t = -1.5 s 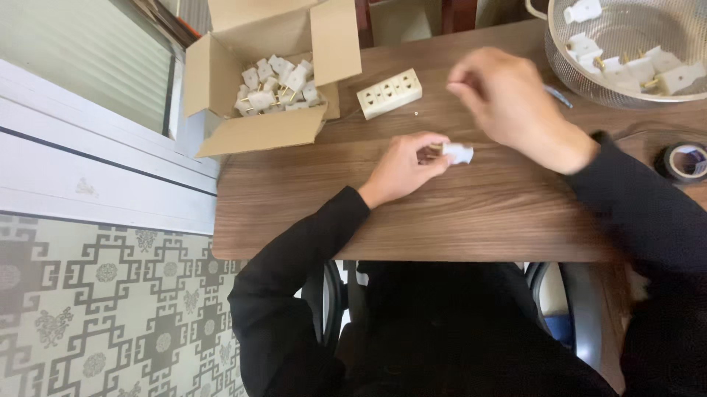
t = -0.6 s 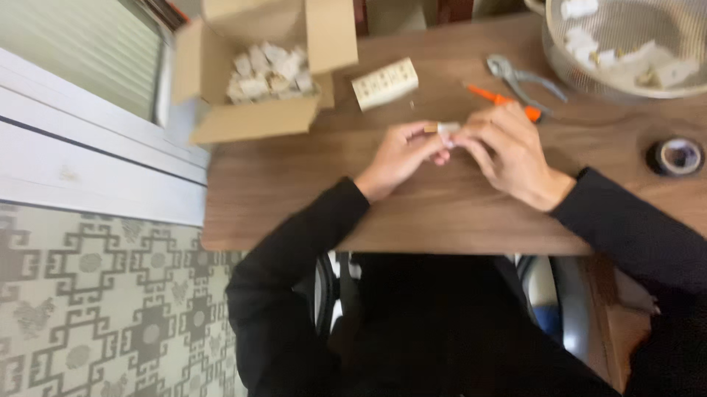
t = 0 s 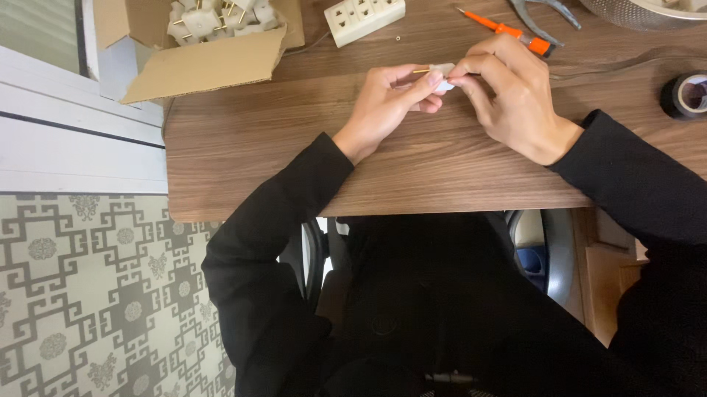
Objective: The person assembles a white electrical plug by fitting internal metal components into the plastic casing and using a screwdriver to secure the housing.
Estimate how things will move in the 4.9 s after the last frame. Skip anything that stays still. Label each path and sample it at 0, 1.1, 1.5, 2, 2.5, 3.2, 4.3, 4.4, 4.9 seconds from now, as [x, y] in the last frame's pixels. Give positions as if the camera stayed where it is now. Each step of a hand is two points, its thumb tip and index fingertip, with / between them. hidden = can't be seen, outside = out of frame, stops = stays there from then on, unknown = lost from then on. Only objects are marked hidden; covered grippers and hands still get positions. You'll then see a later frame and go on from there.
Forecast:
white two-pin plug with cord: [442, 78] [449, 103] [448, 102] [434, 87] [432, 83] [441, 83] [445, 95] stops
left hand: [441, 79]/[447, 71] [444, 106]/[447, 104] [438, 109]/[442, 94] [436, 87]/[441, 73] [433, 79]/[442, 71] [439, 83]/[443, 71] [438, 107]/[439, 82] stops
right hand: [452, 70]/[454, 70] [406, 37]/[402, 39] [402, 36]/[405, 33] [434, 89]/[435, 84] [438, 92]/[443, 86] [445, 88]/[449, 78] [453, 42]/[446, 33] [444, 53]/[441, 35] [440, 48]/[438, 45]

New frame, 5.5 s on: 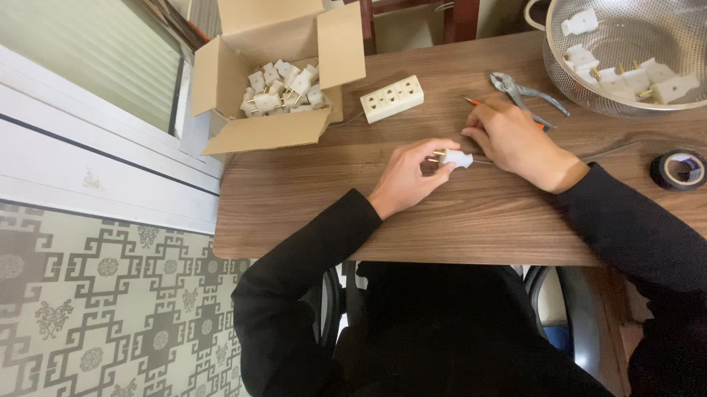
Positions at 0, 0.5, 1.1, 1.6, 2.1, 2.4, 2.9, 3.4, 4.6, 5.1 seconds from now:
right hand: [469, 131]/[471, 126] [479, 131]/[480, 129] [461, 147]/[458, 142] [459, 145]/[456, 141] [458, 146]/[455, 144] [458, 147]/[456, 143] [459, 144]/[455, 142] [458, 145]/[454, 143] [462, 142]/[452, 140] [457, 147]/[450, 144]

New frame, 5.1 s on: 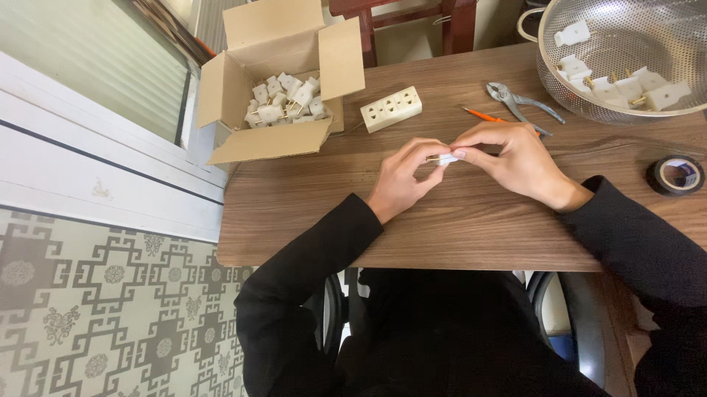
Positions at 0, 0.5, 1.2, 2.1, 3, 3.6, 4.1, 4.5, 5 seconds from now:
right hand: [455, 154]/[448, 151] [456, 155]/[450, 151] [456, 156]/[456, 147] [455, 155]/[453, 150] [456, 155]/[453, 151] [456, 155]/[453, 151] [455, 156]/[453, 153] [455, 155]/[453, 150] [506, 127]/[527, 118]

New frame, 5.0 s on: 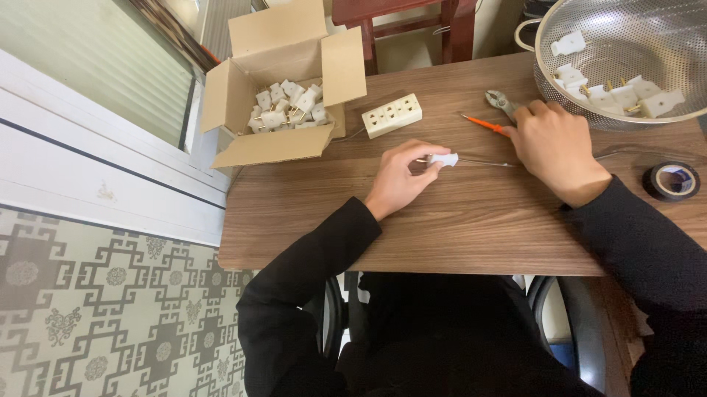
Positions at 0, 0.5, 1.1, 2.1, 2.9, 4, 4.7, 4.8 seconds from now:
orange screwdriver: [500, 130] [503, 128] [495, 110] [479, 122] [458, 139] [461, 145] [463, 139] [466, 139]
left hand: [439, 164]/[448, 153] [430, 156]/[441, 141] [431, 157]/[438, 138] [440, 162]/[436, 139] [448, 169]/[440, 144] [445, 169]/[449, 150] [445, 165]/[446, 149] [445, 167]/[442, 134]
right hand: [505, 134]/[525, 125] [504, 135]/[517, 121] [499, 118]/[501, 109] [476, 133]/[463, 132] [450, 164]/[453, 157] [456, 163]/[457, 160] [453, 163]/[454, 155] [452, 162]/[453, 156]

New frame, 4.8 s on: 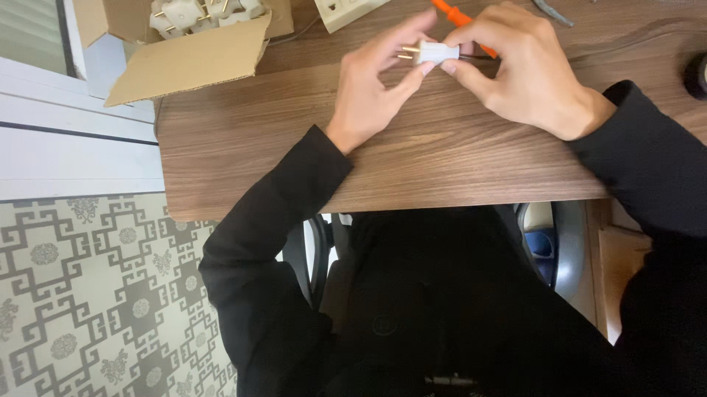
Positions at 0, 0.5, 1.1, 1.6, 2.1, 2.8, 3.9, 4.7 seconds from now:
white two-pin plug with cord: [436, 53] [442, 82] [446, 109] [448, 106] [441, 86] stops
orange screwdriver: [464, 22] [596, 8] [546, 58] [542, 64] [507, 23] [513, 25] [514, 18] [511, 14]
left hand: [432, 68]/[428, 17] [427, 88]/[433, 84] [447, 118]/[440, 123] [448, 113]/[444, 118] [419, 84]/[437, 82] [421, 89]/[445, 90] [425, 85]/[442, 83] [418, 80]/[441, 86]
right hand: [442, 61]/[444, 50] outside/[532, 26] [588, 8]/[573, 37] [544, 42]/[554, 51] [524, 12]/[532, 4] [513, 9]/[538, 26] outside outside

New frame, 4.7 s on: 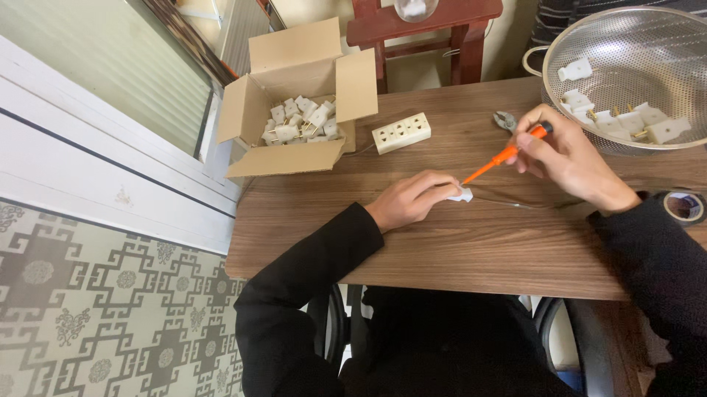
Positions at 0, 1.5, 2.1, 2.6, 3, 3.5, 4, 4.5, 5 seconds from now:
left hand: [444, 187]/[460, 191] [450, 197]/[460, 194] [455, 201]/[462, 201] [453, 197]/[462, 197] [448, 187]/[462, 192] stops
right hand: [516, 136]/[519, 140] [516, 144]/[521, 138] [508, 159]/[522, 145] [500, 158]/[520, 144] [498, 152]/[522, 140] stops

